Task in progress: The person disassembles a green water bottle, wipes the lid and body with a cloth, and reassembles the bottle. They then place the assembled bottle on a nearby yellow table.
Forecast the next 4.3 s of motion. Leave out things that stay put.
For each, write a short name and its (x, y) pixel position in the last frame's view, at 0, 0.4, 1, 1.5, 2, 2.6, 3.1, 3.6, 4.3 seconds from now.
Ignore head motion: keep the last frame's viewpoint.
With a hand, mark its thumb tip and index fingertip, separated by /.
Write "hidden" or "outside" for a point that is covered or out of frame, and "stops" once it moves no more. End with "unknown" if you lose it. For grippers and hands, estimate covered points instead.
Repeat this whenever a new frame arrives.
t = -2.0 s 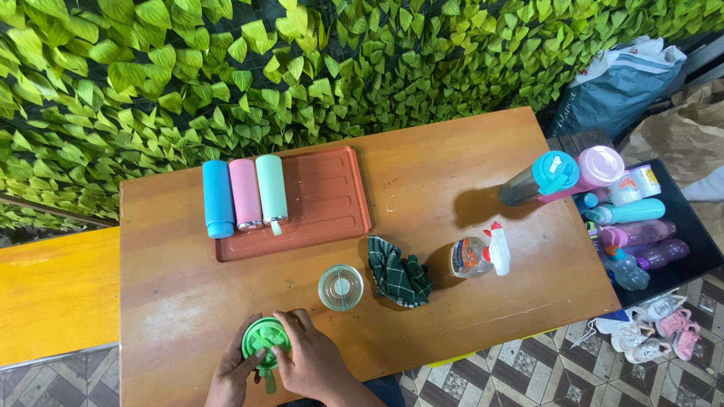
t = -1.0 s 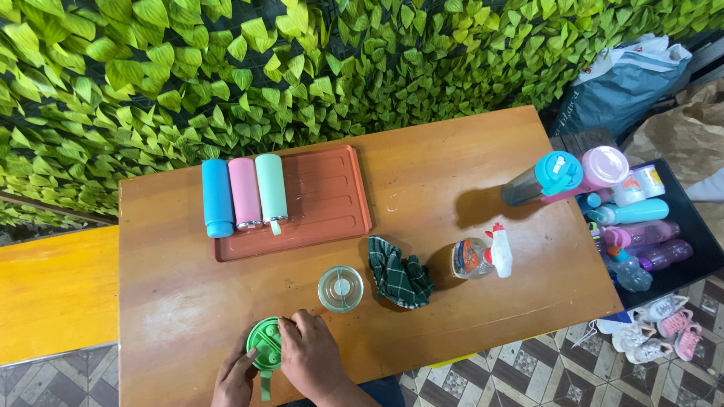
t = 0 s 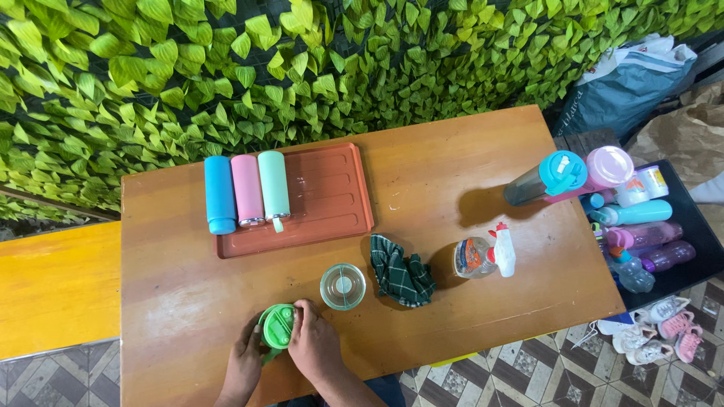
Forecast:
green bottle lid insert: (279, 326) (279, 323) (274, 324) (261, 337) (265, 334) (258, 352) (249, 351) (228, 358) (233, 357)
translucent green dome cap: hidden hidden hidden (267, 337) (269, 334) (264, 352) (277, 319) (294, 280) (300, 283)
left hand: (257, 329)/(265, 316) (259, 330)/(251, 310) (262, 323)/(271, 307) (247, 319)/(269, 340) (250, 327)/(266, 319) (255, 327)/(276, 325) (232, 323)/(267, 346) (208, 335)/(250, 344) (214, 333)/(255, 342)
right hand: (296, 314)/(298, 308) (294, 313)/(297, 305) (288, 307)/(281, 309) (283, 317)/(281, 315) (259, 335)/(279, 323) (255, 361)/(266, 327) (270, 317)/(278, 293) (277, 290)/(298, 263) (292, 322)/(305, 320)

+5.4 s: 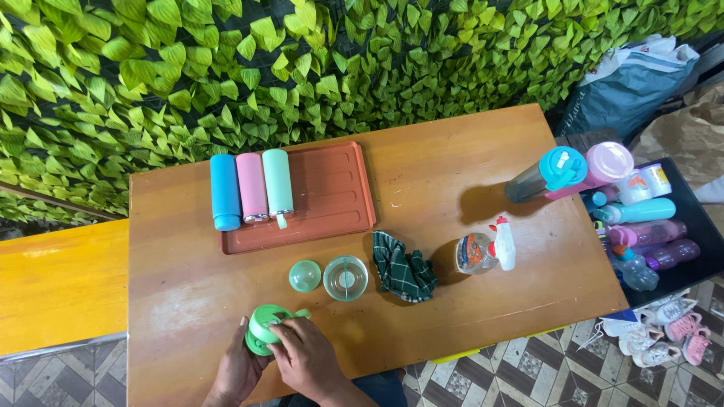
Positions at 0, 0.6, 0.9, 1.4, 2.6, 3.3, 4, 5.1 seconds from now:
green bottle lid insert: (259, 340) (267, 326) (262, 324) (267, 329) (271, 331) (266, 330) (260, 336) (247, 333)
green lid ring with loop: (270, 323) (270, 326) (262, 325) (271, 330) (270, 330) (266, 331) (258, 336) (244, 334)
left hand: (242, 322)/(271, 321) (239, 319)/(271, 323) (251, 324)/(265, 322) (267, 333)/(276, 326) (246, 327)/(259, 321) (238, 328)/(263, 318) (230, 333)/(252, 325) (231, 343)/(242, 333)
right hand: (271, 346)/(273, 325) (270, 356)/(265, 338) (266, 358)/(265, 338) (280, 328)/(284, 325) (268, 359)/(283, 308) (278, 340)/(276, 304) (280, 330)/(270, 316) (268, 335)/(252, 335)

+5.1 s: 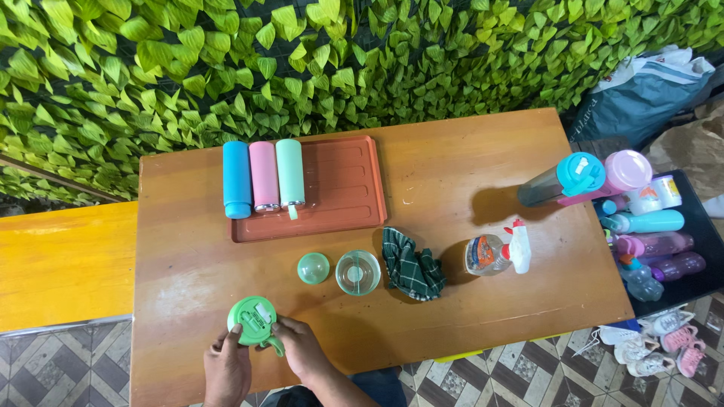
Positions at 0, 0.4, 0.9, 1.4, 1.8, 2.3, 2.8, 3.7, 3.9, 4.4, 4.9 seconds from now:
green bottle lid insert: (253, 320) (244, 324) (257, 324) (259, 320) (260, 322) (261, 324) (271, 327) (277, 322) (282, 326) (284, 319) (342, 280)
green lid ring with loop: (252, 321) (242, 326) (256, 324) (257, 320) (256, 322) (257, 323) (268, 324) (277, 321) (282, 325) (284, 319) (342, 281)
translucent green dome cap: (313, 268) (315, 267) (282, 310) (271, 317) (270, 321) (272, 324) (282, 327) (277, 326) (281, 330) (284, 321) (343, 280)
left hand: (237, 329)/(247, 320) (226, 331)/(234, 320) (245, 326)/(252, 317) (244, 329)/(255, 313) (240, 332)/(254, 316) (242, 334)/(256, 320) (251, 340)/(263, 322) (246, 319)/(265, 315) (252, 319)/(271, 308) (250, 292)/(276, 290) (301, 281)/(319, 274)
right hand: (275, 324)/(259, 322) (295, 293)/(309, 259) (277, 327)/(288, 290) (267, 341)/(276, 298) (262, 346)/(276, 304) (262, 349)/(283, 306) (262, 339)/(288, 309) (274, 313)/(289, 307) (279, 307)/(292, 311) (309, 299)/(297, 314) (376, 266)/(355, 270)

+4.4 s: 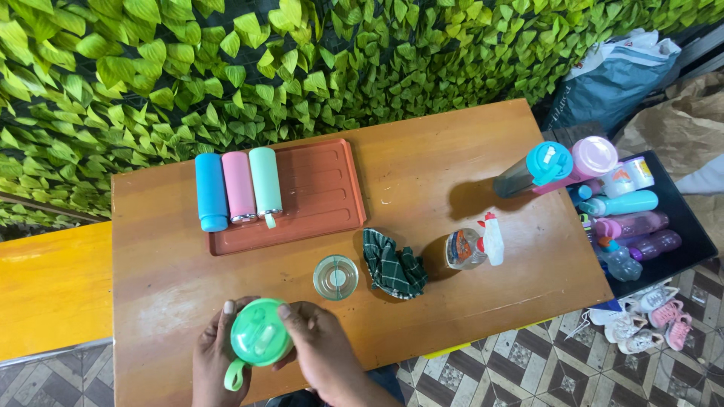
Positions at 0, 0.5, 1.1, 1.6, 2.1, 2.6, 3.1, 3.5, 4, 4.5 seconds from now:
green bottle lid insert: (262, 331) (319, 287) (333, 292) (339, 299) (331, 285) (348, 274) (344, 274) (345, 287) (352, 290) (357, 302)
green lid ring with loop: (262, 331) (319, 288) (333, 293) (338, 299) (328, 286) (344, 276) (342, 276) (342, 289) (347, 293) (352, 307)
translucent green dome cap: (261, 333) (318, 287) (333, 292) (341, 299) (335, 286) (357, 271) (349, 273) (349, 287) (359, 286) (362, 296)
clear bottle body: (336, 277) (336, 277) (336, 277) (336, 277) (332, 283) (328, 288) (325, 293) (326, 310) (332, 321) (336, 338)
left hand: (227, 307)/(254, 303) (277, 291)/(296, 283) (313, 315)/(308, 271) (292, 319)/(306, 279) (322, 322)/(306, 296) (331, 307)/(323, 278) (353, 306)/(320, 269) (345, 325)/(320, 288) (342, 332)/(322, 290) (343, 357)/(331, 307)
right hand: (285, 309)/(275, 326) (351, 271)/(331, 276) (361, 270)/(346, 261) (350, 328)/(344, 265) (333, 307)/(349, 254) (348, 285)/(354, 255) (339, 287)/(356, 246) (340, 305)/(351, 258) (348, 302)/(354, 269) (345, 318)/(350, 288)

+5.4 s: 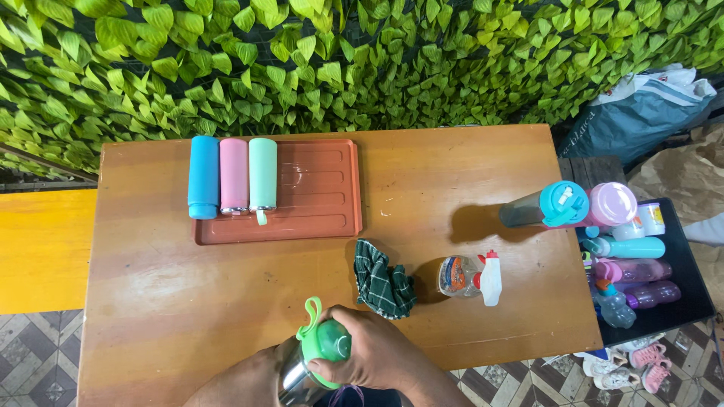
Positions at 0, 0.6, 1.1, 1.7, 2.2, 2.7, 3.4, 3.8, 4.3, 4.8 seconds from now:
green bottle lid insert: (325, 349) (322, 347) (327, 333) (319, 347) (320, 326) (313, 339) (317, 326) (317, 340) (324, 333) (297, 373)
green lid ring with loop: (320, 354) (317, 349) (323, 337) (316, 348) (317, 327) (309, 340) (310, 326) (310, 340) (316, 333) (290, 373)
translucent green dome cap: (334, 343) (329, 345) (334, 326) (326, 345) (327, 326) (320, 339) (328, 326) (331, 339) (339, 335) (310, 376)
clear bottle body: (299, 376) (296, 377) (306, 363) (293, 375) (303, 355) (293, 367) (276, 342) (261, 341) (256, 339) (248, 360)
left hand: (295, 401)/(288, 340) (289, 389)/(289, 330) (311, 383)/(297, 322) (297, 395)/(298, 338) (312, 379)/(297, 319) (300, 385)/(301, 326) (286, 361)/(276, 306) (223, 322)/(241, 320) (223, 320)/(235, 316) (245, 314)/(251, 339)
right hand: (313, 369)/(321, 327) (307, 382)/(320, 332) (307, 345)/(327, 317) (304, 382)/(311, 317) (300, 345)/(317, 303) (296, 354)/(307, 316) (298, 355)/(308, 294) (297, 373)/(305, 311) (302, 365)/(315, 302) (302, 393)/(272, 369)

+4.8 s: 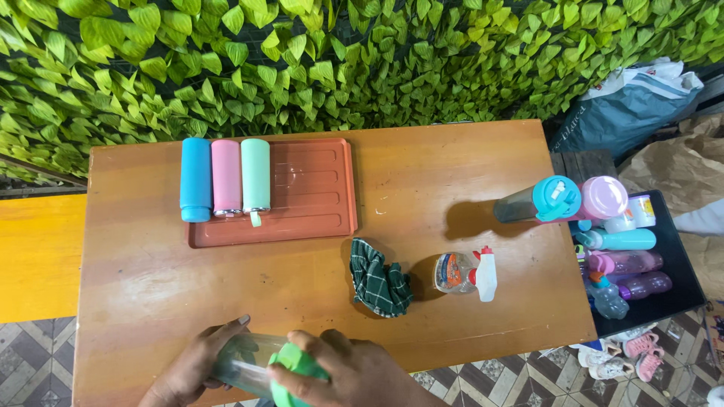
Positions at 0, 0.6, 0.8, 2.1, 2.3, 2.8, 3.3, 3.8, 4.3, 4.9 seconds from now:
green bottle lid insert: (296, 374) (313, 335) (312, 337) (275, 351) (273, 351) (283, 360) (299, 351) (317, 331) (313, 331) (322, 341)
green lid ring with loop: (290, 374) (306, 335) (306, 337) (274, 352) (272, 351) (279, 363) (294, 351) (307, 334) (304, 332) (312, 343)
translucent green dome cap: (310, 376) (325, 336) (326, 338) (338, 308) stops
clear bottle body: (247, 363) (263, 346) (264, 347) (249, 368) (247, 367) (256, 370) (267, 366) (263, 347) (258, 344) (264, 349)
left hand: (242, 317)/(249, 341) (243, 317)/(257, 341) (248, 318)/(264, 339) (257, 343)/(278, 349) (256, 342)/(278, 350) (262, 342)/(285, 347) (260, 340)/(278, 353) (232, 324)/(253, 333) (228, 319)/(249, 330) (235, 322)/(255, 334)
right hand: (303, 394)/(272, 371) (295, 377)/(319, 298) (295, 379)/(312, 299) (320, 312)/(339, 297) (317, 309)/(336, 288) (266, 405)/(280, 321) (271, 385)/(316, 321) (308, 365)/(322, 307) (313, 354)/(342, 296) (300, 357)/(323, 275)

